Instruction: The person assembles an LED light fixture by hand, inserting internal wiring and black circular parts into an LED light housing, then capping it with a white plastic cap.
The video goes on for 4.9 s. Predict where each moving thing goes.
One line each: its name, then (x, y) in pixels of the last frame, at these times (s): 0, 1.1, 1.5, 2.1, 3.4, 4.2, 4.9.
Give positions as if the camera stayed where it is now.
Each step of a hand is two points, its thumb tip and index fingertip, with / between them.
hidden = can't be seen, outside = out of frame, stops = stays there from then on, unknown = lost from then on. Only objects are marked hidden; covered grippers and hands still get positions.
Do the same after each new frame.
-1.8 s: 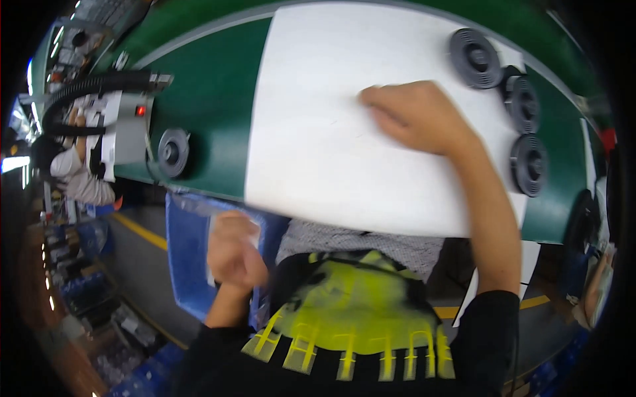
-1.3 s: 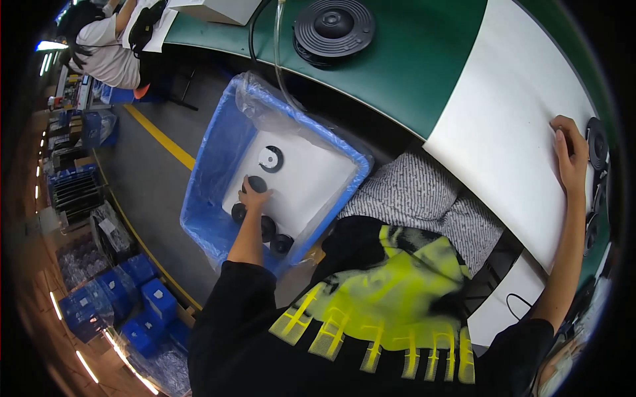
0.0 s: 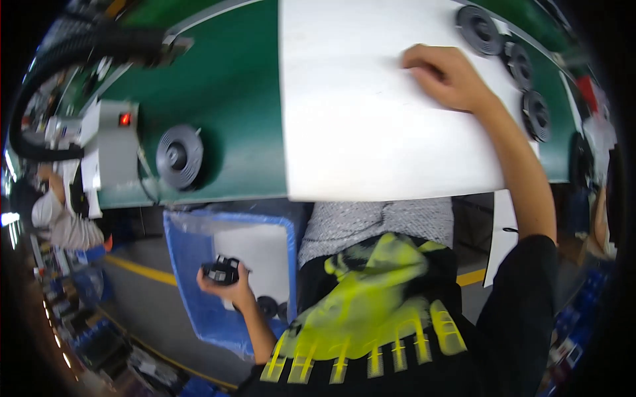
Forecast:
black round housing with white insert: (223, 268) (364, 3) stops
black ribbed round housing: (220, 275) (486, 90) (500, 84) stops
black ribbed round housing: hidden hidden hidden (258, 311) (262, 306) (262, 298) (216, 274)
left hand: (241, 265)/(202, 268) (470, 116)/(496, 75) (429, 131)/(423, 38) (281, 292)/(261, 296) (271, 291)/(261, 314) (265, 285)/(257, 311) (211, 294)/(228, 265)
right hand: (418, 74)/(409, 66) (346, 135)/(323, 130) (355, 130)/(339, 121) (418, 73)/(407, 63) (417, 70)/(406, 60) (419, 74)/(407, 63) (400, 97)/(391, 87)

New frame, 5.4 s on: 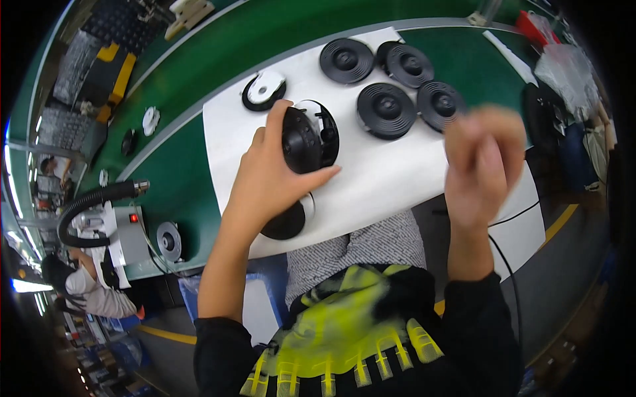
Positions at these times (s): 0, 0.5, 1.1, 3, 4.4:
black round housing with white insert: (264, 90) (264, 90) (264, 90) (264, 90) (228, 168)
black ribbed round housing: (308, 137) (317, 92) stops
black ribbed round housing: hidden hidden (355, 164) (368, 128) (368, 128)
black round housing with white insert: (287, 216) (287, 216) hidden (303, 176) (285, 174)
white plastic cap with wire: (151, 120) (151, 120) (151, 120) (151, 120) (223, 56)
left hand: (332, 174)/(285, 105) (320, 136)/(273, 88) (370, 197)/(350, 137) (336, 197)/(326, 154) (206, 171)/(228, 142)
right hand: (478, 142)/(458, 123) (453, 242)/(447, 230) (430, 205)/(425, 193) unknown

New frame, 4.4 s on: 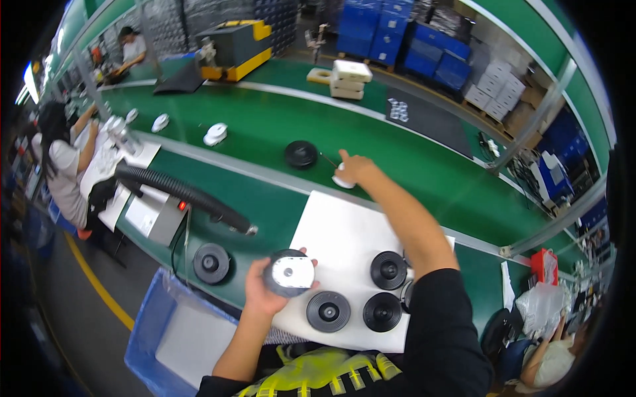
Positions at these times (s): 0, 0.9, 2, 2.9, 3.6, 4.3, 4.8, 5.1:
black round housing with white insert: (289, 273) (246, 312) (254, 242) (365, 302) (368, 309) (385, 312) (405, 233) (458, 211)
white plastic cap with wire: (344, 176) (274, 232) (326, 266) (381, 312) (385, 320) (408, 318) (438, 261) (469, 217)
left hand: (270, 256)/(297, 246) (222, 295)/(251, 281) (235, 236)/(253, 223) (357, 298)/(374, 272) (362, 313)/(378, 285) (396, 328)/(395, 276) (409, 230)/(407, 206) (404, 226)/(404, 199)
right hand: (337, 173)/(344, 156) (290, 203)/(275, 210) (347, 220)/(322, 222) (362, 322)/(377, 293) (365, 329)/(378, 302) (398, 329)/(383, 296) (413, 238)/(424, 204) (462, 205)/(470, 190)

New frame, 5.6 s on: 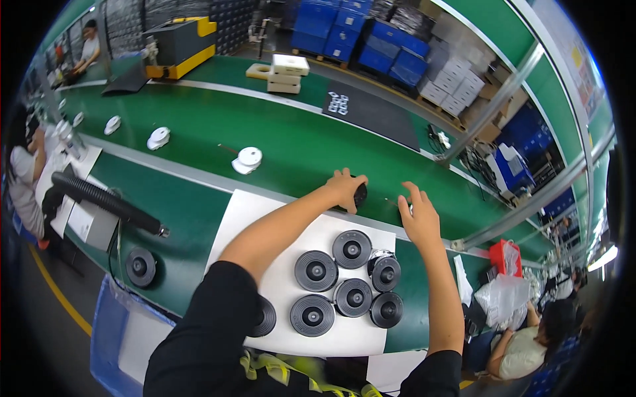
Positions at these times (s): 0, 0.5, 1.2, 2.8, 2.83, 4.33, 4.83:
black round housing with white insert: (432, 218) (460, 230) stops
black round housing with white insert: (353, 194) (282, 254) (206, 244) (225, 298) (229, 300) (247, 347) (304, 227)
black round housing with white insert: (353, 198) (277, 262) (261, 259) stops
white plastic cap with wire: (246, 160) (255, 166) (239, 180) (267, 351) (269, 349) (272, 361) (306, 254)
left hand: (346, 213)/(360, 185) (276, 284)/(289, 243) (167, 235)/(184, 223) (189, 263)/(231, 256) (192, 266)/(238, 260) (243, 346)/(264, 300) (269, 270)/(265, 228)
right hand: (397, 199)/(403, 184) (252, 155)/(270, 144) (254, 161)/(254, 149) (317, 300)/(282, 279) (325, 311)/(292, 282) (255, 370)/(231, 332) (309, 229)/(318, 196)

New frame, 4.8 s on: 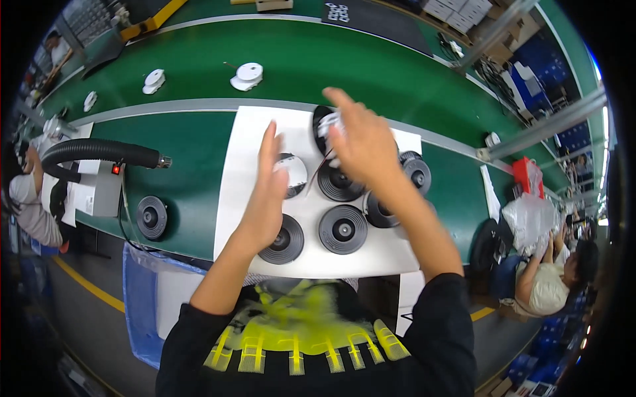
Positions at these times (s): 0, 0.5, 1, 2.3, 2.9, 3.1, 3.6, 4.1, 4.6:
black round housing with white insert: (280, 239) (281, 242) (196, 179) (185, 185) (253, 201) (262, 209) (273, 216) (283, 224) (334, 90)
black round housing with white insert: (323, 129) (403, 118) (457, 115) stops
white plastic cap with wire: (333, 134) (464, 114) stops
white plastic cap with wire: (246, 76) (246, 76) (239, 80) (208, 185) (295, 208) (276, 218) (288, 225) (297, 228) (339, 91)
left hand: (291, 177)/(280, 133) (299, 259)/(308, 228) (171, 173)/(189, 148) (161, 181)/(176, 162) (211, 184)/(254, 155) (230, 206)/(271, 168) (252, 230)/(280, 178) (273, 212)/(293, 175) (271, 156)/(256, 138)
right hand: (329, 130)/(334, 92) (339, 72)/(346, 49) (257, 88)/(254, 72) (241, 144)/(214, 151) (297, 233)/(302, 179) (275, 240)/(288, 189) (281, 249)/(294, 204) (295, 256)/(266, 206) (336, 85)/(340, 62)

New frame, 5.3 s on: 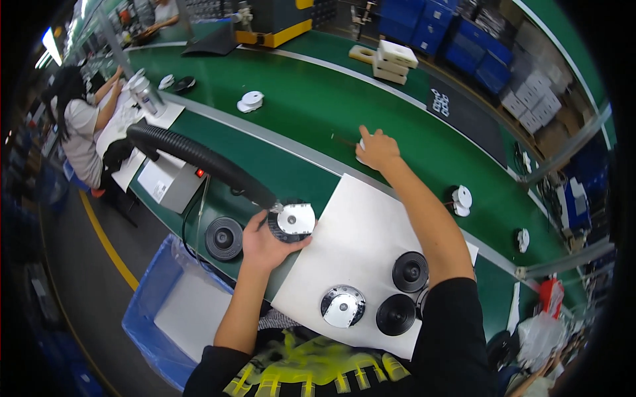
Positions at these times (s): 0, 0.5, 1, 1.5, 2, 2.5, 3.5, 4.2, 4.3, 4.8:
black round housing with white insert: (343, 306) (343, 306) (343, 306) (343, 306) (343, 306) (343, 306) (343, 306) (306, 299) (284, 278) (290, 221)
black round housing with white insert: (292, 220) (253, 273) (246, 299) (320, 251) (381, 329) (392, 333) (378, 229) (444, 190) stops
white plastic cap with wire: (362, 149) (316, 194) (303, 210) (387, 313) (392, 334) (388, 332) (389, 238) (450, 191) stops
white plastic cap with wire: (250, 101) (250, 101) (250, 101) (250, 101) (250, 101) (250, 101) (250, 101) (250, 101) (250, 101) (340, 154)
left hand: (265, 210)/(292, 201) (238, 255)/(262, 236) (229, 269)/(254, 258) (287, 211)/(327, 212) (330, 287)/(378, 266) (361, 322)/(392, 278) (376, 223)/(386, 201) (304, 296)/(313, 278) (279, 278)/(300, 258) (265, 202)/(287, 188)
right hand: (358, 148)/(365, 133) (329, 168)/(308, 171) (311, 195)/(293, 199) (413, 279)/(381, 263) (380, 343)/(401, 311) (373, 338)/(395, 308) (382, 242)/(394, 202) (386, 135)/(398, 132) (346, 131)/(362, 126) (334, 143)/(340, 126)

